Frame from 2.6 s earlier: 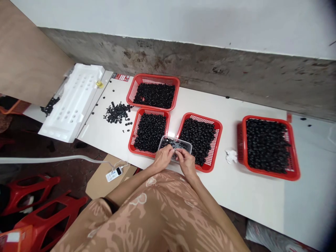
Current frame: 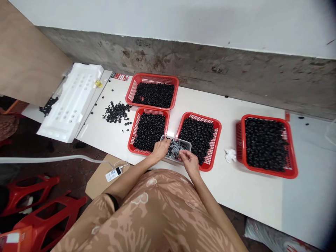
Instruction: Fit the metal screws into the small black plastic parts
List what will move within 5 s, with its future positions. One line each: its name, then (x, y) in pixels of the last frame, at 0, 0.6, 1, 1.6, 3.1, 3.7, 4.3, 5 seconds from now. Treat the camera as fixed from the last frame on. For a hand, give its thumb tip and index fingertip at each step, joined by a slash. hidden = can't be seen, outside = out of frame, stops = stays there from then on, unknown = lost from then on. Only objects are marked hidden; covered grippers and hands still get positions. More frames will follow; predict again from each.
small black plastic part: hidden hidden hidden (172, 149) (162, 149) (161, 152) (162, 153) (169, 152)
left hand: (169, 144)/(171, 143) (170, 142)/(171, 143) (169, 142)/(170, 143) (173, 150)/(175, 147) (161, 149)/(162, 146) (161, 152)/(161, 151) (162, 153)/(163, 151) (169, 152)/(171, 152)
right hand: (179, 152)/(178, 153) (179, 151)/(178, 152) (178, 151)/(177, 152) (178, 151)/(176, 150) (173, 149)/(170, 148) (170, 149)/(170, 150) (171, 149)/(170, 150) (174, 151)/(169, 149)

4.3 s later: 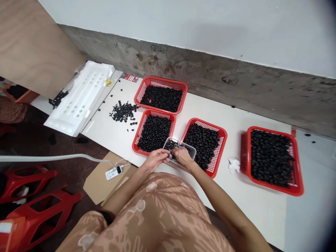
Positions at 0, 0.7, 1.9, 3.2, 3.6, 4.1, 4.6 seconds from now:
small black plastic part: (169, 155) (176, 155) (176, 153) (177, 156) stops
left hand: (168, 155)/(170, 153) (176, 154)/(177, 155) (176, 157)/(175, 149) (178, 155)/(179, 157) stops

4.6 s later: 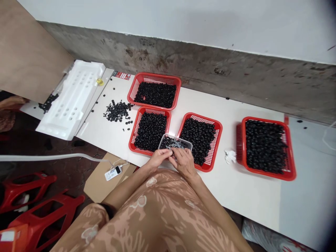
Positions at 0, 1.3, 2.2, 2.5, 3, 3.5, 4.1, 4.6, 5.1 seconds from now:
small black plastic part: (172, 154) (173, 158) (173, 156) (174, 156) (172, 159) (175, 160) (175, 160) stops
left hand: (173, 153)/(175, 156) (171, 157)/(174, 159) (175, 157)/(174, 157) (174, 156)/(175, 157) (174, 160)/(173, 162) (174, 159)/(176, 162) (177, 160)/(175, 161) stops
right hand: (170, 155)/(171, 149) (171, 160)/(170, 155) (171, 158)/(170, 150) (172, 157)/(172, 151) (171, 161)/(169, 157) (173, 162)/(171, 156) (173, 160)/(171, 154) (174, 161)/(173, 151) (175, 162)/(174, 151)

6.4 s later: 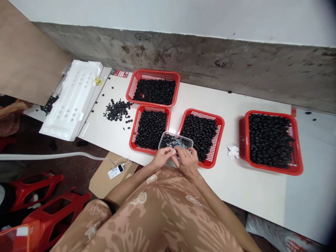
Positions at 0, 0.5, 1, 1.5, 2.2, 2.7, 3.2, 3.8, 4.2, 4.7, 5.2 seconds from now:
small black plastic part: (176, 153) (175, 153) (175, 157) (175, 158) hidden hidden hidden (164, 148) (164, 150) (168, 147) (171, 148)
left hand: (176, 151)/(176, 154) (176, 152)/(177, 155) (176, 157)/(175, 162) (174, 157)/(176, 161) (165, 149)/(165, 149) (165, 149)/(164, 148) (165, 149)/(163, 147) (166, 150)/(165, 148) (164, 150)/(164, 148) (170, 147)/(169, 148) (171, 148)/(172, 149)
right hand: (172, 154)/(174, 148) (172, 154)/(174, 148) (172, 158)/(172, 153) (175, 159)/(175, 157) (180, 143)/(178, 141) (173, 143)/(171, 142) (171, 145)/(171, 145) (170, 148)/(169, 147) (168, 145)/(167, 144) (172, 144)/(170, 145) (174, 148)/(171, 146)

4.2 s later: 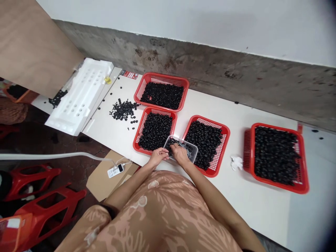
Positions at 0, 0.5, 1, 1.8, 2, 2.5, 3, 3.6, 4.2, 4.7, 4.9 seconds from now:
small black plastic part: (168, 153) (173, 151) (176, 152) (179, 150) (179, 151) (178, 152) (175, 151) (177, 153) (175, 153) (171, 150) (169, 150)
left hand: (169, 154)/(169, 152) (175, 151)/(174, 152) (177, 153)/(177, 153) (178, 151)/(181, 151) (179, 152)/(179, 151) (178, 154)/(177, 149) (176, 154)/(174, 149) (176, 157)/(177, 151) (174, 153)/(172, 150) (171, 152)/(171, 148) (168, 150)/(167, 148)
right hand: (172, 149)/(170, 147) (177, 148)/(175, 149) (180, 152)/(176, 150) (181, 152)/(179, 151) (183, 151)/(180, 150) (183, 152)/(180, 152) (180, 153)/(177, 154) (181, 152)/(178, 152) (179, 152)/(177, 153) (173, 159)/(170, 150) (179, 152)/(176, 147)

